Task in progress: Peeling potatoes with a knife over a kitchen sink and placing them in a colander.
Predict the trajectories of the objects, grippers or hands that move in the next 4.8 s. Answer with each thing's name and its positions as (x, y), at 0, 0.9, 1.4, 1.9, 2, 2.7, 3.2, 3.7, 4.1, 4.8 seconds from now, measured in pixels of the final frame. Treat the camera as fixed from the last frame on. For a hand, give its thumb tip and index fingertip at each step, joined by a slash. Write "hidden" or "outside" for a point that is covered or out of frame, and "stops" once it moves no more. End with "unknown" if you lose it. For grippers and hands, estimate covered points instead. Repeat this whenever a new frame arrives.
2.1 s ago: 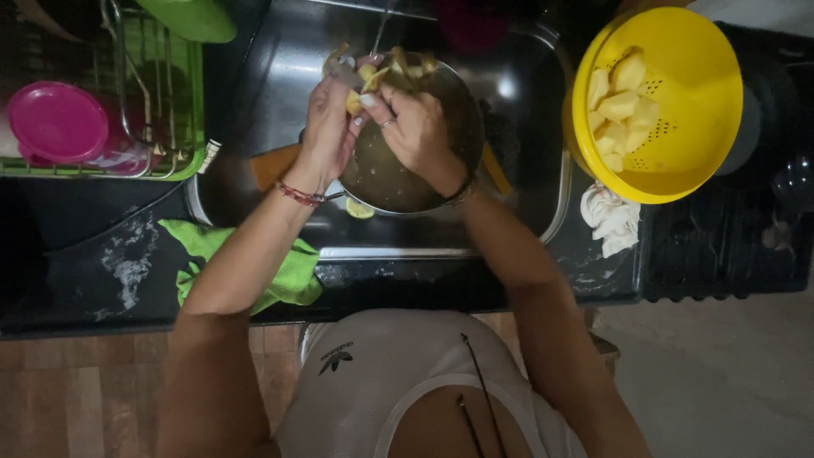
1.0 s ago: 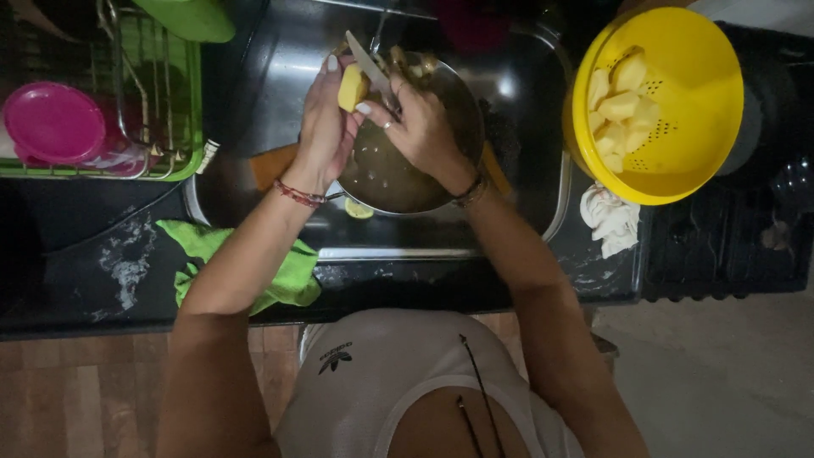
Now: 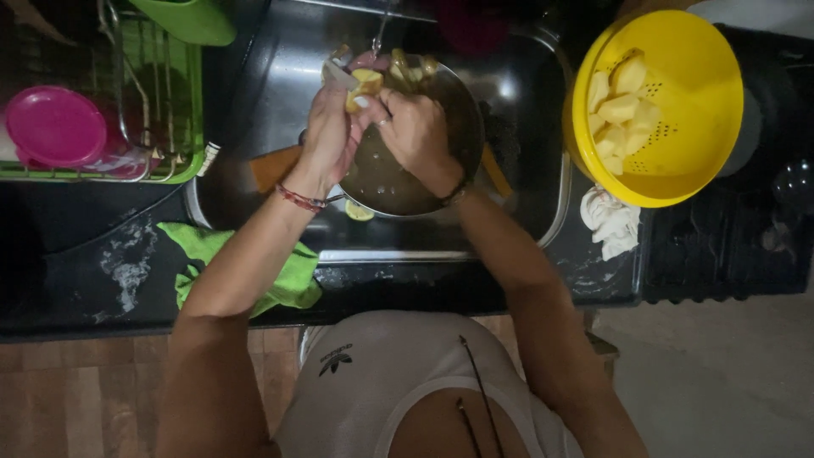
paring knife: (352, 83) (347, 102) (375, 77) (356, 88) (361, 82) (345, 104) (374, 84) (375, 89) (376, 80) (396, 79)
left hand: (339, 75)/(367, 67) (323, 79)/(367, 85) (349, 71)/(375, 81) (342, 72)/(380, 67) (351, 76)/(381, 74) (340, 72)/(376, 76) (331, 67)/(376, 78) (354, 78)/(386, 78) (343, 70)/(371, 83) (350, 62)/(369, 55)
right hand: (363, 99)/(380, 113) (363, 109)/(378, 125) (363, 117)/(374, 99) (368, 106)/(374, 111) (366, 113)/(371, 108) (356, 116)/(374, 105) (363, 121)/(384, 105) (358, 131)/(393, 101) (369, 115)/(392, 100) (406, 105)/(409, 105)

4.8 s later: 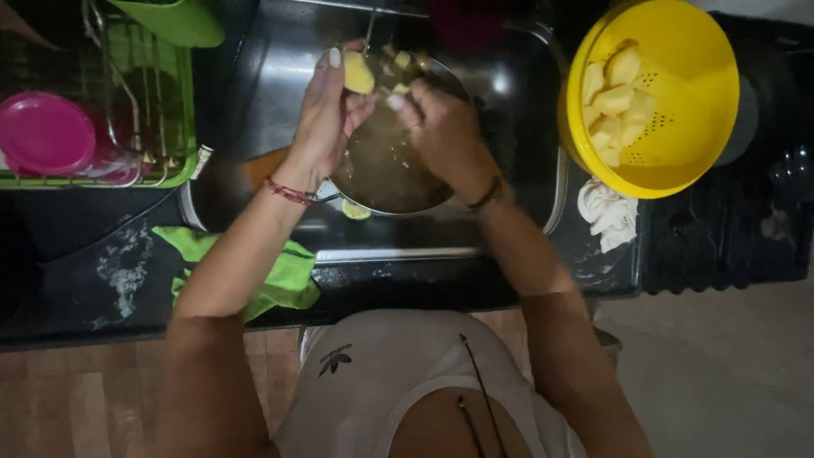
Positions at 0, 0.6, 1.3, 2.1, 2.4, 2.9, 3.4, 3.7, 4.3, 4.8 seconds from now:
paring knife: (388, 74) (348, 46) (426, 61) (510, 77) (473, 88) (469, 94) (454, 97) (457, 87) (382, 49) (389, 53)
small peeled potato: (357, 74) (327, 71) (474, 79) hidden hidden hidden hidden hidden hidden hidden
left hand: (340, 58)/(359, 51) (335, 87)/(332, 54) (429, 108)/(409, 88) (415, 173)/(409, 168) (438, 189)/(429, 180) (462, 179)/(451, 159) (451, 169)/(460, 171) (453, 158)/(450, 154) (332, 17)/(353, 42) (350, 59)/(341, 27)
right hand: (399, 100)/(401, 100) (374, 62)/(359, 44) (464, 86)/(475, 61) (498, 97)/(518, 87) (470, 111)/(487, 104) (459, 117)/(480, 126) (447, 121)/(448, 116) (469, 118)/(468, 98) (373, 63)/(374, 76) (380, 57)/(361, 70)

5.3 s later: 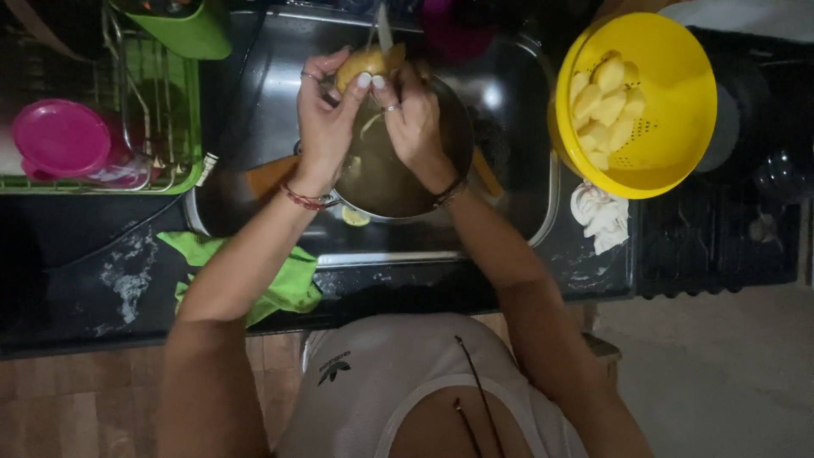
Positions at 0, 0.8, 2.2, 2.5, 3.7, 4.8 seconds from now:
paring knife: (387, 45) (359, 89) (376, 66) (383, 52) (357, 95) (376, 67)
larger potato: (361, 69) (366, 85) (368, 79) (373, 79) (363, 83) (366, 94)
left hand: (365, 79)/(345, 60) (342, 61)/(373, 69) (354, 63)/(355, 62) (358, 72)/(374, 78) (334, 71)/(362, 71) (358, 68)/(375, 49)
right hand: (381, 79)/(389, 76) (354, 120)/(387, 119) (386, 89)/(401, 107) (375, 94)/(405, 77) (371, 108)/(386, 139) (351, 129)/(390, 96)

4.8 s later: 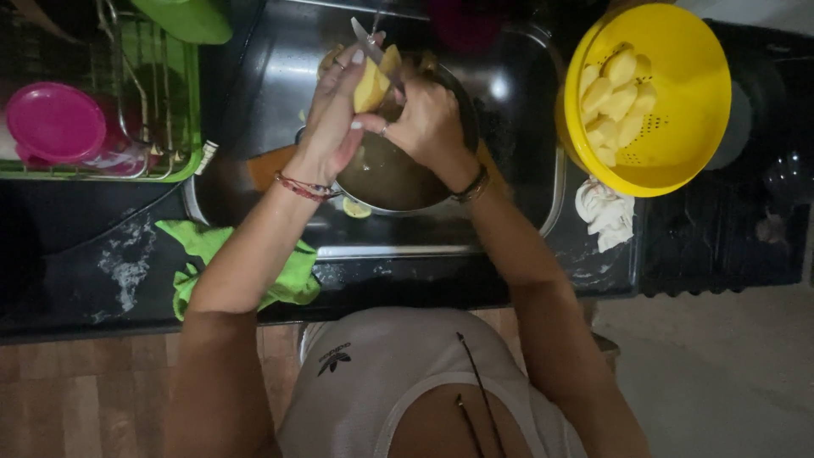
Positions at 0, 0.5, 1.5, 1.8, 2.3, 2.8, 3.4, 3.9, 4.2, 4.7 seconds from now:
paring knife: (380, 59) (357, 87) (384, 63) (376, 67) (358, 87) (376, 79) (390, 69) (394, 61) (385, 62) (358, 79)
left hand: (362, 60)/(380, 40) (354, 64)/(362, 46) (349, 63)/(366, 58) (349, 68)/(369, 65) (339, 63)/(359, 54) (354, 65)/(372, 63) (342, 61)/(361, 49) (364, 63)/(381, 63) (352, 51)/(386, 66) (350, 64)/(363, 69)
right hand: (354, 122)/(395, 89) (359, 113)/(394, 114) (358, 123)/(394, 103) (351, 127)/(394, 116) (367, 105)/(379, 111) (360, 119)/(395, 113) (379, 99)/(389, 96) (382, 92)/(394, 88) (363, 115)/(386, 86) (356, 120)/(390, 101)

